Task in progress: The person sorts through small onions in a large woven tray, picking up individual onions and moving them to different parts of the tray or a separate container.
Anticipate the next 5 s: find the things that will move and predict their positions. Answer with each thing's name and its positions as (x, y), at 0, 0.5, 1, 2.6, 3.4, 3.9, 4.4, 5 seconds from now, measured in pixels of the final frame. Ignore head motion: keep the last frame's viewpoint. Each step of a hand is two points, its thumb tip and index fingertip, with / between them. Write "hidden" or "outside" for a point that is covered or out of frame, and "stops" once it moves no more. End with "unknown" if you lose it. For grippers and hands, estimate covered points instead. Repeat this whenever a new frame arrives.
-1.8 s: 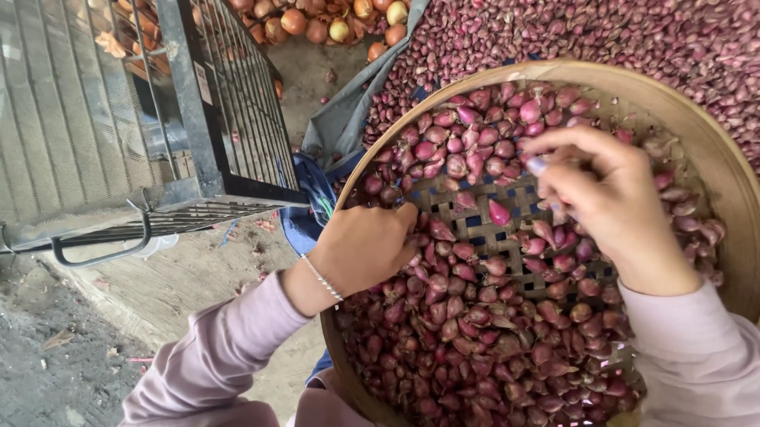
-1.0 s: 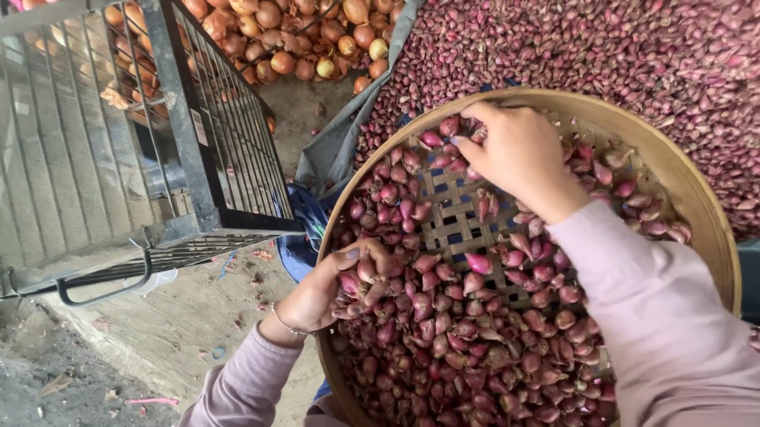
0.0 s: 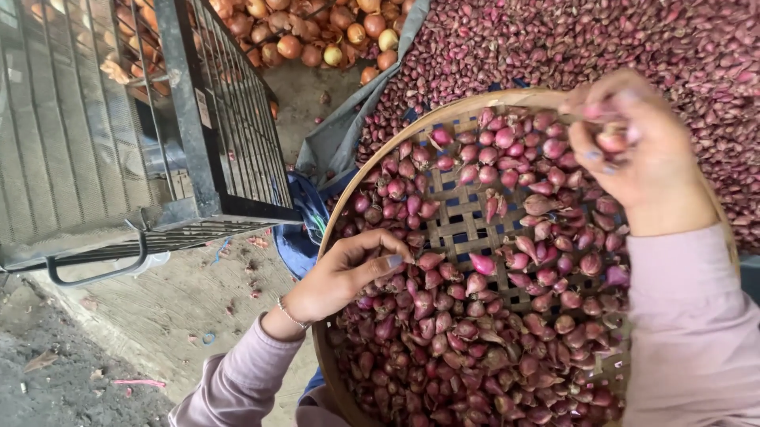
handful of small red onions: (612, 139) (638, 157) (667, 177) hidden outside hidden hidden hidden
left hand: (396, 259)/(409, 260) (402, 264)/(415, 263) (390, 274)/(407, 274) outside (642, 329)/(683, 269) (607, 269)/(633, 279) outside (515, 279)/(532, 266)
right hand: (601, 107)/(598, 113) (471, 116)/(491, 113) (650, 147)/(651, 139) (538, 375)/(528, 360) outside outside outside outside

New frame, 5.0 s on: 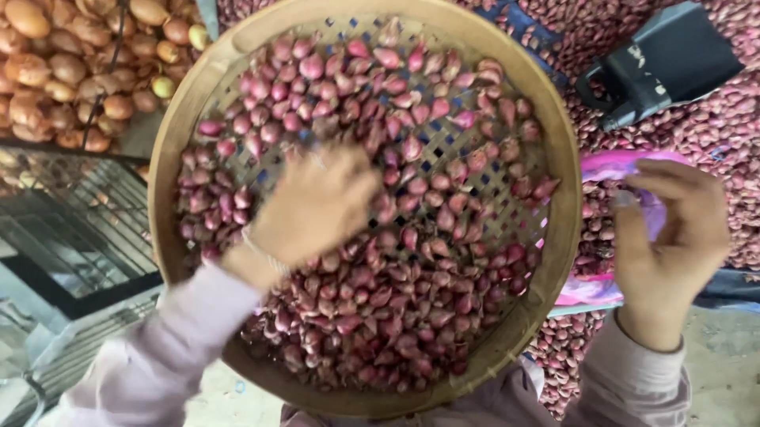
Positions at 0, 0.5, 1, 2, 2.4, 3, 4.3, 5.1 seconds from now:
left hand: (365, 210)/(373, 188) (313, 157)/(320, 117) (308, 194)/(320, 166) (196, 298)/(191, 284) (227, 276)/(217, 255) (284, 233)/(274, 219) (232, 289)/(216, 268) (378, 378)/(392, 369)
right hand: (623, 189)/(628, 182) (368, 375)/(343, 367) (425, 252)/(409, 225) (313, 375)/(287, 361) (394, 205)/(386, 191) (314, 218)/(296, 201) (327, 243)/(320, 244) (400, 199)/(395, 191)

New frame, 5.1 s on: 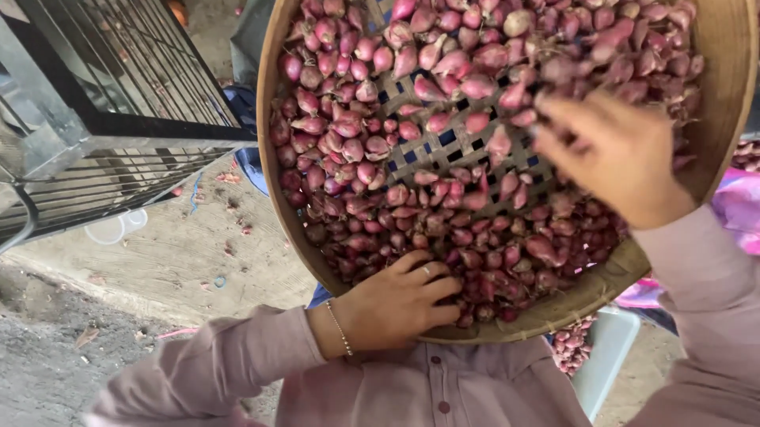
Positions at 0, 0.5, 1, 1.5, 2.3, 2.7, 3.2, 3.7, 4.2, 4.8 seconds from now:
left hand: (435, 316)/(453, 311) (384, 232)/(395, 227) (424, 252)/(417, 251) (476, 238)/(504, 207) (500, 130)/(506, 130) (447, 165)/(453, 152) (482, 118)/(515, 104) (500, 133)/(529, 149) (710, 257)/(753, 235) (621, 143)/(649, 135)
right hand: (534, 128)/(538, 115) (592, 187)/(590, 200) (521, 242)/(527, 220) (483, 266)/(484, 246) (565, 218)/(565, 197) (538, 197)/(525, 185) (537, 209)/(540, 195) (549, 198)/(576, 179) (728, 191)/(704, 190) outside

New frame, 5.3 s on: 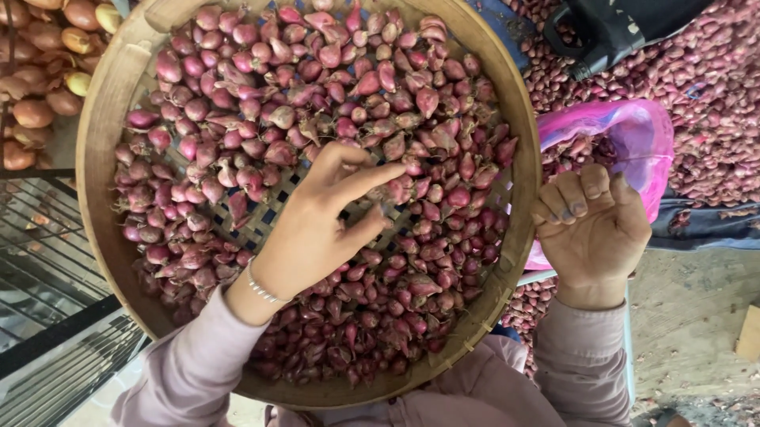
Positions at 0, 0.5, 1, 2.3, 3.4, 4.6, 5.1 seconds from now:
round woven bamboo tray: (306, 184) (306, 184) (306, 184) (306, 184) (306, 184) (323, 193) (312, 176)
left hand: (379, 206)/(402, 168) (323, 249)/(329, 231) (306, 244)/(310, 238) (401, 220)/(412, 213) (398, 297)/(405, 282) (158, 307)/(104, 289) (156, 306)/(120, 288)
right hand: (618, 180)/(598, 199) (594, 178)/(577, 193) (495, 219)/(472, 213) (464, 247)/(455, 236) (603, 214)/(608, 195) (331, 142)/(309, 120) (354, 95)/(322, 70)

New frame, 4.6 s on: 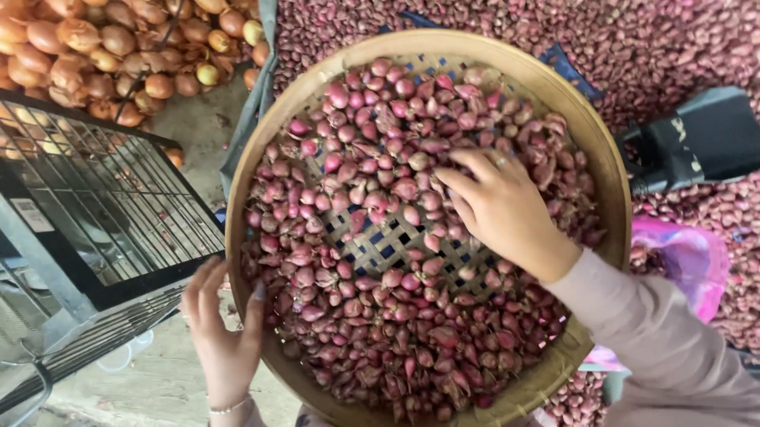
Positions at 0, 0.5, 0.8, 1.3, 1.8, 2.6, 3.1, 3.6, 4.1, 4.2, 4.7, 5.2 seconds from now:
round woven bamboo tray: (427, 231) (420, 214) (424, 217) (424, 227) (423, 233) (414, 228) (420, 226) (418, 223) (406, 229) (405, 235) (406, 243) (406, 243)
handful of small red onions: hidden hidden hidden hidden (543, 158) (731, 271) hidden hidden hidden hidden hidden hidden
left hand: (259, 290)/(227, 262) (252, 289)/(232, 265) (256, 287)/(231, 263) (254, 289)/(232, 265) (254, 289)/(233, 262) (250, 291)/(228, 261) (252, 286)/(229, 259) (216, 286)/(202, 263) (215, 294)/(218, 261) (215, 290)/(218, 259) (217, 299)/(205, 274) (247, 317)/(243, 303)
right hand: (453, 192)/(442, 170) (502, 164)/(484, 139) (458, 248)/(460, 224) (513, 174)/(504, 177) (519, 148)/(518, 154) (736, 248)/(718, 254) (620, 185)/(622, 173) (533, 160)/(524, 148) (276, 339)/(257, 306) (297, 347)/(272, 328) (434, 221)/(426, 221) (413, 366)/(392, 342)

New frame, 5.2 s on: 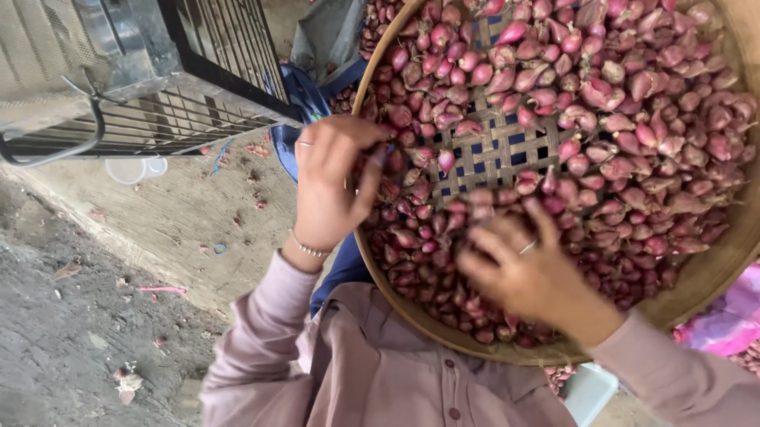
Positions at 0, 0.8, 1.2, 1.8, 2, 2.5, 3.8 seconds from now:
left hand: (370, 156)/(373, 137) (389, 217)/(404, 208) (386, 186)/(400, 176) (429, 252)/(439, 252) (431, 233)/(434, 246) (447, 248)/(453, 248) (489, 293)/(509, 301)
right hand: (475, 285)/(465, 255) (525, 219)/(528, 203) (487, 226)/(495, 222) (468, 312)/(459, 290) (546, 228)/(545, 211) (521, 269)/(523, 258) (722, 258)/(725, 260)

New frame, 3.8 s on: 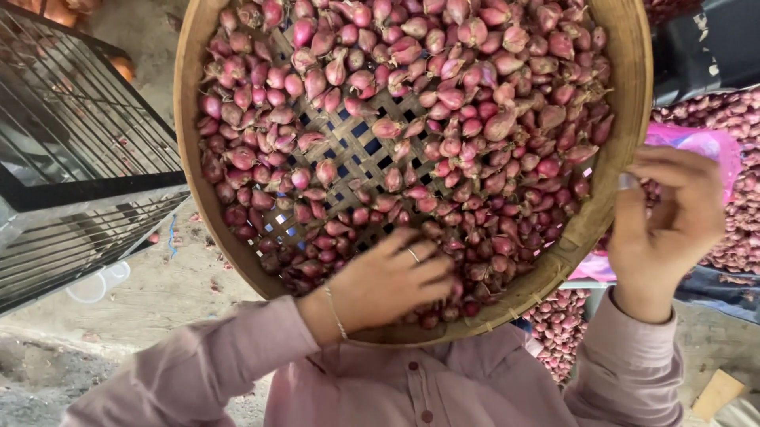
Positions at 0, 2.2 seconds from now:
right hand: (629, 167)/(631, 169) (752, 201)/(697, 179)

